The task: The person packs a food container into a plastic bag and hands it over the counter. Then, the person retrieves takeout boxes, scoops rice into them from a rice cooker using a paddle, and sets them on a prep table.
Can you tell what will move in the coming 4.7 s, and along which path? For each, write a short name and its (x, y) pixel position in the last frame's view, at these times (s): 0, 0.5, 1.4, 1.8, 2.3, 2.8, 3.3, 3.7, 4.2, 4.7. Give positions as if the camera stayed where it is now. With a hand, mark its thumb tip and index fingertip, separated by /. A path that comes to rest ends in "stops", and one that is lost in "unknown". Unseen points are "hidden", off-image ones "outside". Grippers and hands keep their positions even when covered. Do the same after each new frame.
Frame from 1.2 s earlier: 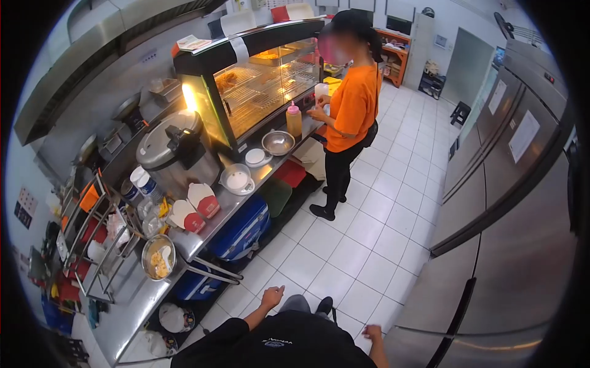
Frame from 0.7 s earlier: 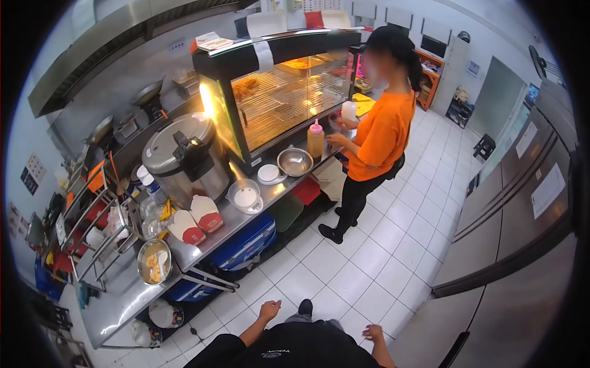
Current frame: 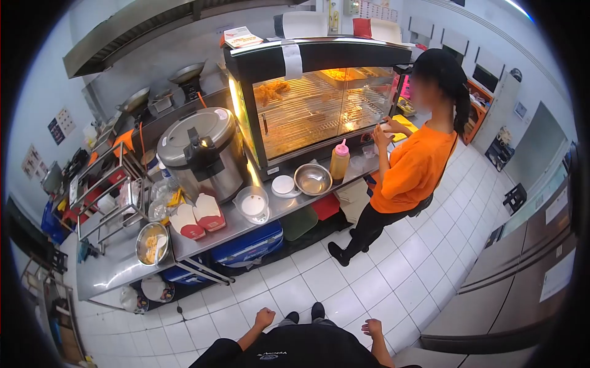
left hand: (274, 312)/(270, 313) (284, 317)/(280, 317) (290, 311)/(284, 311) (293, 309)/(289, 310) (293, 310)/(289, 311) (290, 310)/(287, 311) (275, 290)/(272, 292) (263, 264)/(261, 266) (266, 274)/(263, 278) (263, 268)/(260, 271)
right hand: (366, 321)/(364, 321) (365, 315)/(364, 316) (365, 312)/(363, 314) (366, 310)/(364, 312) (361, 316)/(362, 314) (361, 312)/(361, 312) (348, 285)/(347, 288) (337, 279)/(337, 281) (336, 263)/(335, 267) (333, 277)/(335, 282)

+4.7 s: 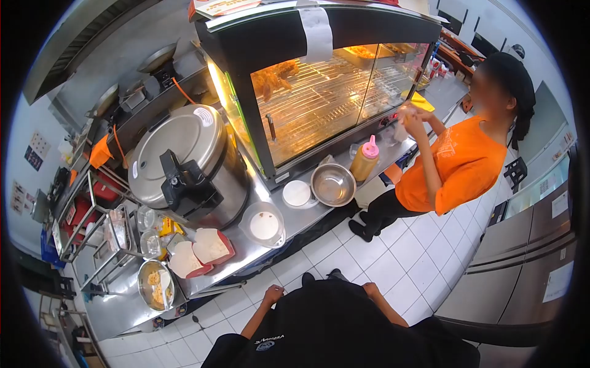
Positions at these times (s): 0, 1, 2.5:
right hand: (359, 286)/(361, 290) (353, 284)/(353, 285) (347, 278)/(349, 278)

